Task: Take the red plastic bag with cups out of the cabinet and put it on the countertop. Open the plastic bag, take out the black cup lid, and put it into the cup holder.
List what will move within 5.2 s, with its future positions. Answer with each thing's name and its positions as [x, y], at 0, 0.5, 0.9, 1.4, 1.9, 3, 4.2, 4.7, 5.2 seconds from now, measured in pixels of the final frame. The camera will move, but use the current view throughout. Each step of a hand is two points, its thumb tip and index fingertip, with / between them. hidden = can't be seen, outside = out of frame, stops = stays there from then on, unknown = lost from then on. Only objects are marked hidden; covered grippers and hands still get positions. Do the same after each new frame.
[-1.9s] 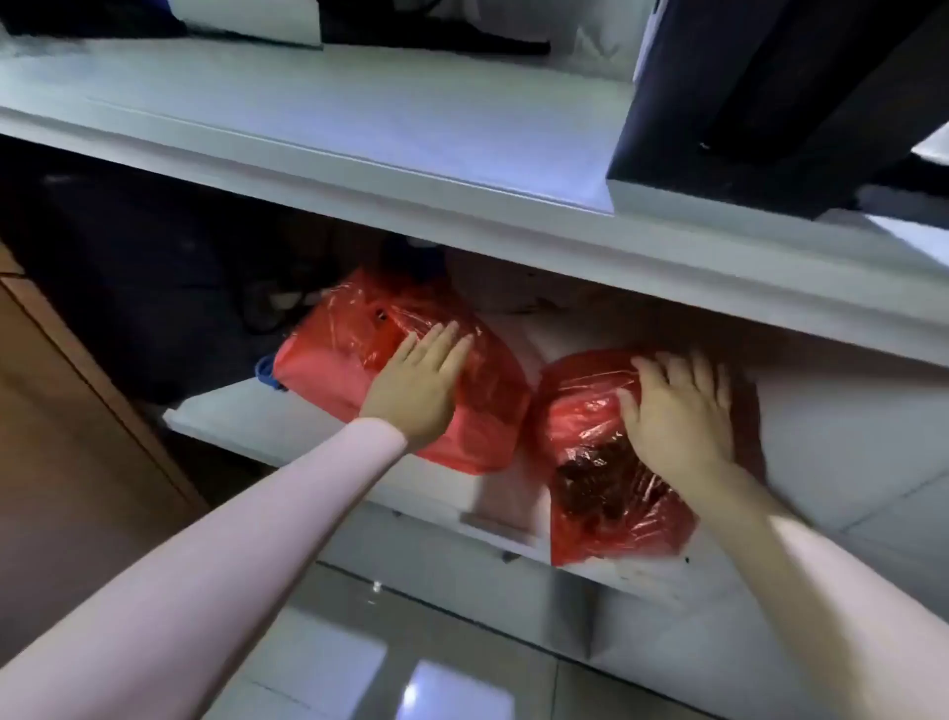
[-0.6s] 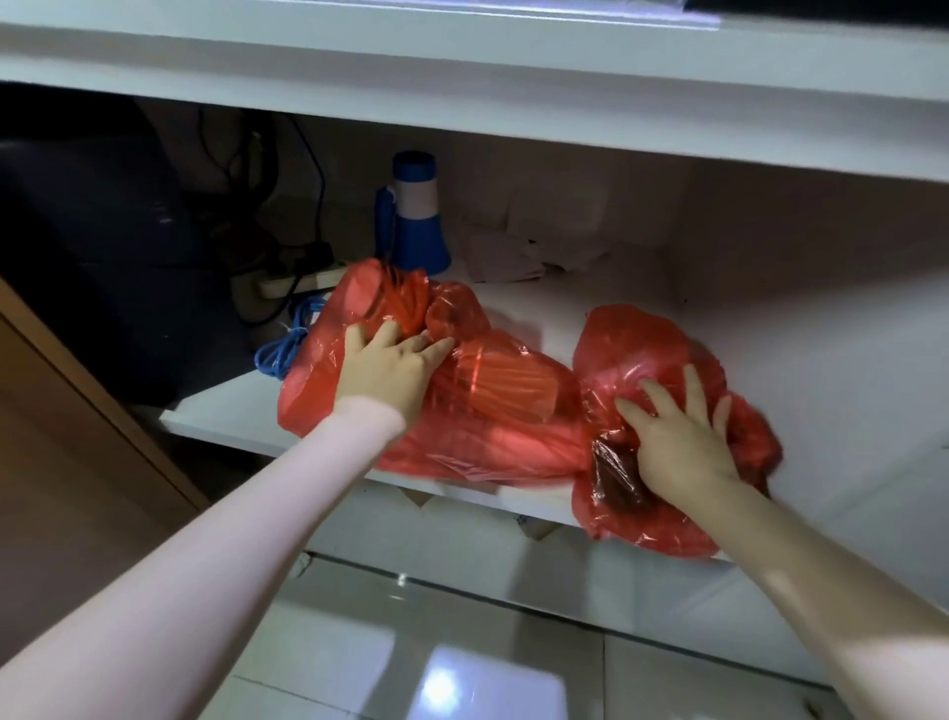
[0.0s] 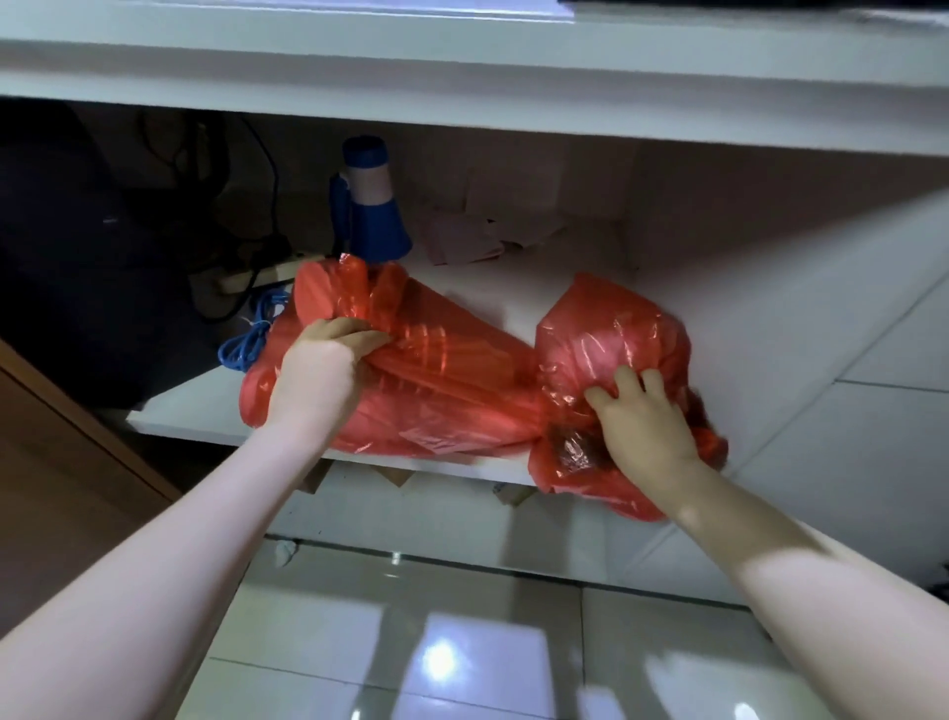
red plastic bag of paper cups: [397, 371] [410, 600] outside hidden hidden hidden hidden hidden hidden
red plastic bag for lids: [615, 393] [748, 588] hidden hidden hidden hidden hidden hidden hidden
left hand: [351, 360]/[381, 336] [433, 434]/[458, 427] outside unknown
right hand: [617, 409]/[597, 392] [736, 459]/[682, 408] unknown

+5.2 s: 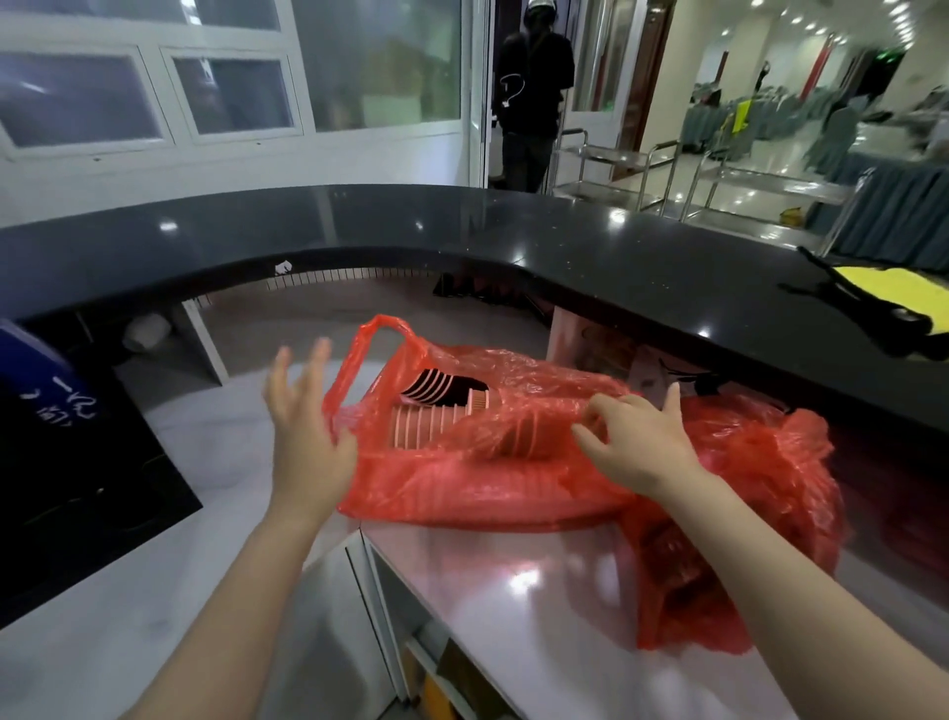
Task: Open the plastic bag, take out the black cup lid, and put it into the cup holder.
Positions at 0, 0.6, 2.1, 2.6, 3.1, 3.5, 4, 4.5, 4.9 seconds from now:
red plastic bag of paper cups: [477, 442] [478, 450] [396, 392] stops
red plastic bag for lids: [734, 512] [734, 512] [734, 512] [734, 512] [697, 554] [695, 556] [689, 559] [694, 569] [688, 548]
left hand: [338, 423]/[328, 344] [392, 491]/[414, 453] [363, 399]/[356, 315] [548, 392]/[568, 338] [719, 471]/[733, 435] [693, 512]/[719, 481] [592, 464]/[597, 453] [669, 503]/[682, 481] [625, 486]/[650, 424]
right hand: [579, 426]/[589, 434] [576, 477]/[563, 453] [455, 424]/[477, 331] [649, 411]/[641, 385] [759, 500]/[760, 449] [767, 523]/[730, 480] [854, 519]/[816, 488] [749, 512]/[722, 492] [846, 560]/[818, 515]

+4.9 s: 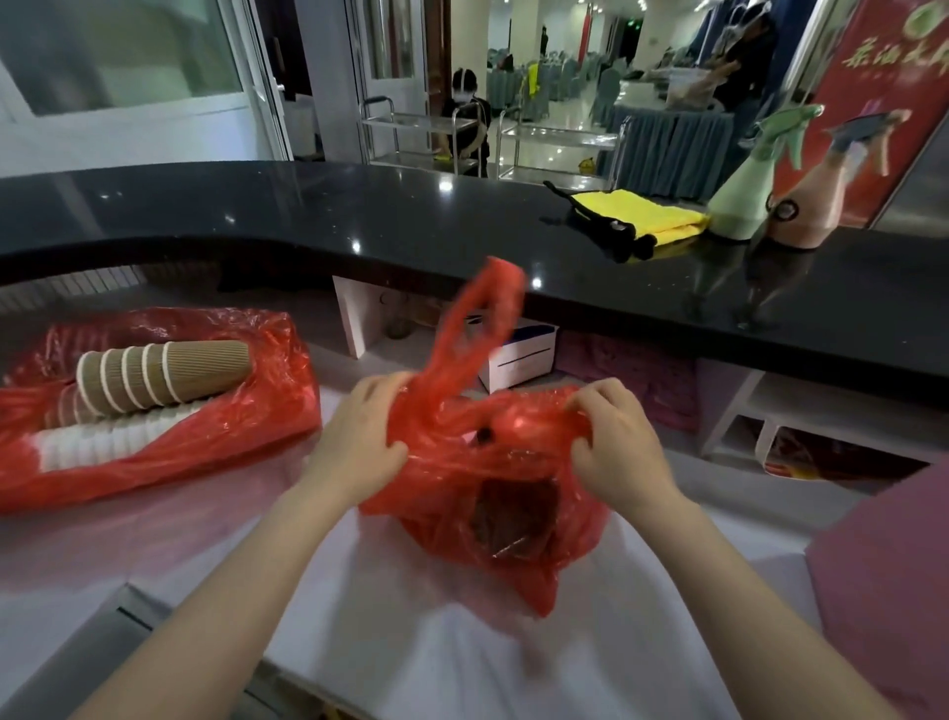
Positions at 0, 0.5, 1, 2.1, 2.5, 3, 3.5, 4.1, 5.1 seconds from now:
red plastic bag for lids: [486, 475] [480, 480] [424, 499] [475, 536] [482, 517] [471, 484] [471, 466] [484, 452] [447, 479]
stack of black cup lids: hidden hidden hidden [513, 469] [513, 469] [513, 469] [513, 469] [513, 469] [475, 458]
left hand: [401, 437]/[413, 370] [373, 427]/[422, 432] [334, 481]/[324, 380] [358, 521]/[405, 442] [413, 518]/[405, 498] [382, 462]/[412, 450] [397, 459]/[434, 405] [388, 432]/[415, 389] [476, 518]/[475, 427]
right hand: [585, 440]/[563, 410] [537, 475]/[534, 479] [531, 489]/[546, 474] [561, 571]/[569, 585] [559, 541]/[568, 483] [537, 548]/[568, 455] [555, 470]/[534, 424] [525, 465]/[516, 396] [525, 449]/[524, 433]

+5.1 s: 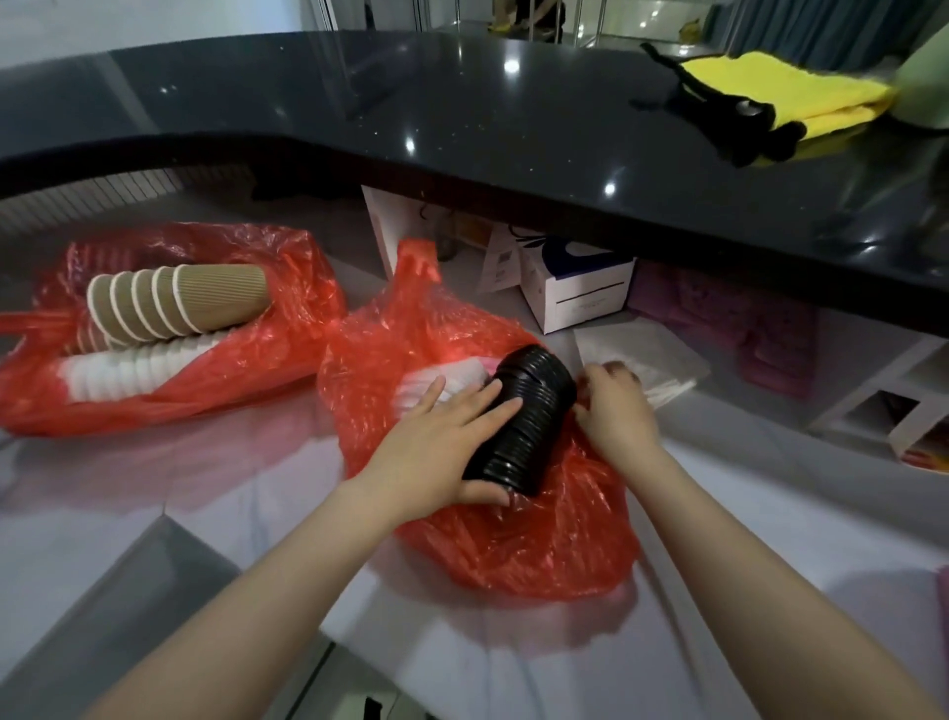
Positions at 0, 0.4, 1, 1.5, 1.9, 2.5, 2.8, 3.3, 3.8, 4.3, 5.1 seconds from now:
red plastic bag for lids: [482, 453] [487, 480] stops
stack of black cup lids: [519, 420] [507, 418] [526, 438] [523, 366] [371, 348] outside outside outside outside outside outside
left hand: [515, 496]/[521, 387] [478, 485]/[480, 424] [461, 466]/[445, 443] [478, 423]/[440, 336] [338, 404]/[238, 299] outside outside outside outside outside outside
right hand: [580, 407]/[581, 387] [543, 366]/[544, 361] [587, 407]/[585, 430] [598, 364]/[590, 381] [399, 411]/[438, 337] outside outside outside outside outside outside

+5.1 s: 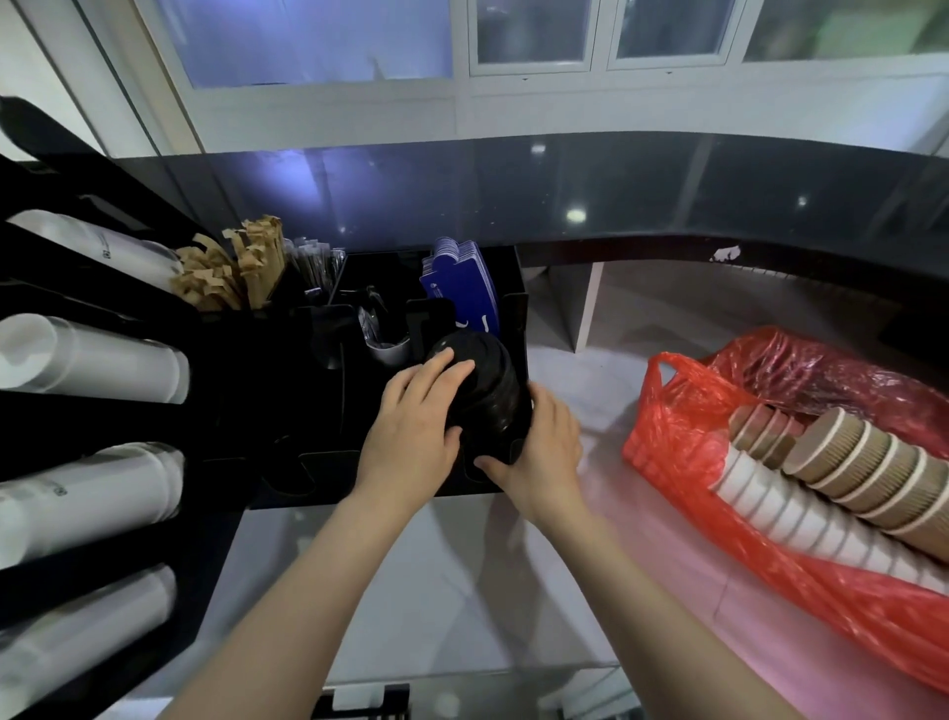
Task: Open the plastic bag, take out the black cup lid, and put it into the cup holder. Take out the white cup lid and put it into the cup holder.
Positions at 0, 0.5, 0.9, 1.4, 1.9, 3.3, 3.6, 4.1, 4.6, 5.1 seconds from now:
left hand: [456, 427]/[469, 357] [477, 444]/[464, 343] [460, 500]/[450, 392] outside/[703, 669] outside outside outside outside outside outside
right hand: [478, 456]/[529, 376] [500, 426]/[525, 370] [527, 475]/[545, 432] outside outside outside outside outside outside outside

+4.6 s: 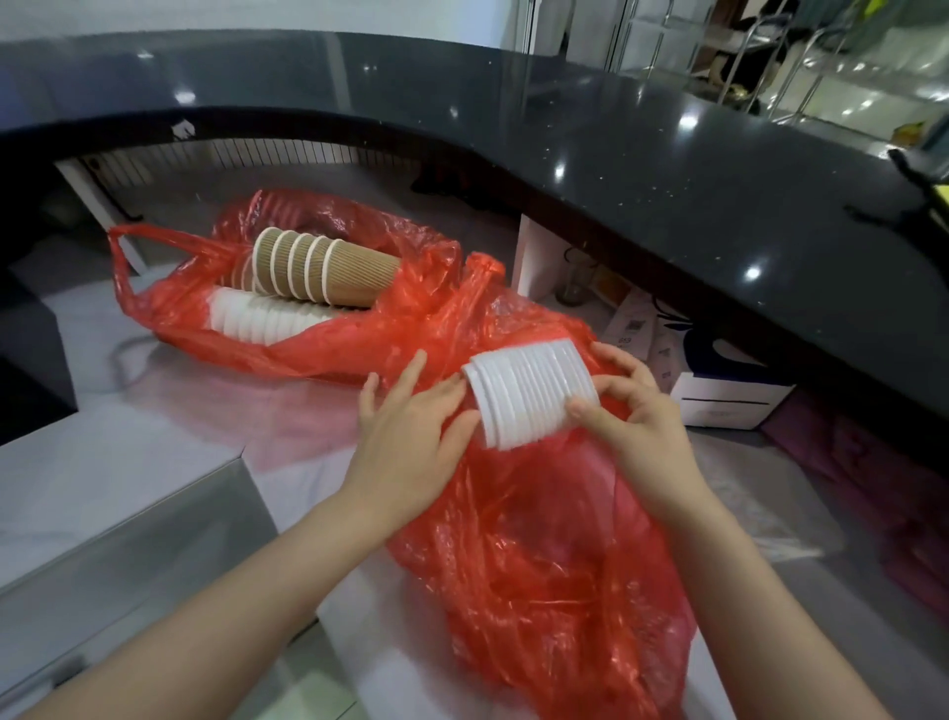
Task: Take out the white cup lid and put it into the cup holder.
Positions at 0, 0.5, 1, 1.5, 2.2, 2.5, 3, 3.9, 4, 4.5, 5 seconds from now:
stack of white cup lids: [531, 393] [491, 354] [592, 432] [605, 425] outside outside hidden hidden hidden hidden hidden
left hand: [475, 402]/[474, 363] [445, 381]/[437, 305] [535, 453]/[546, 369] [505, 459]/[550, 394] outside outside unknown
right hand: [562, 400]/[562, 406] [514, 393]/[516, 375] [622, 449]/[619, 412] [649, 443]/[664, 431] [80, 465]/[42, 446] outside unknown

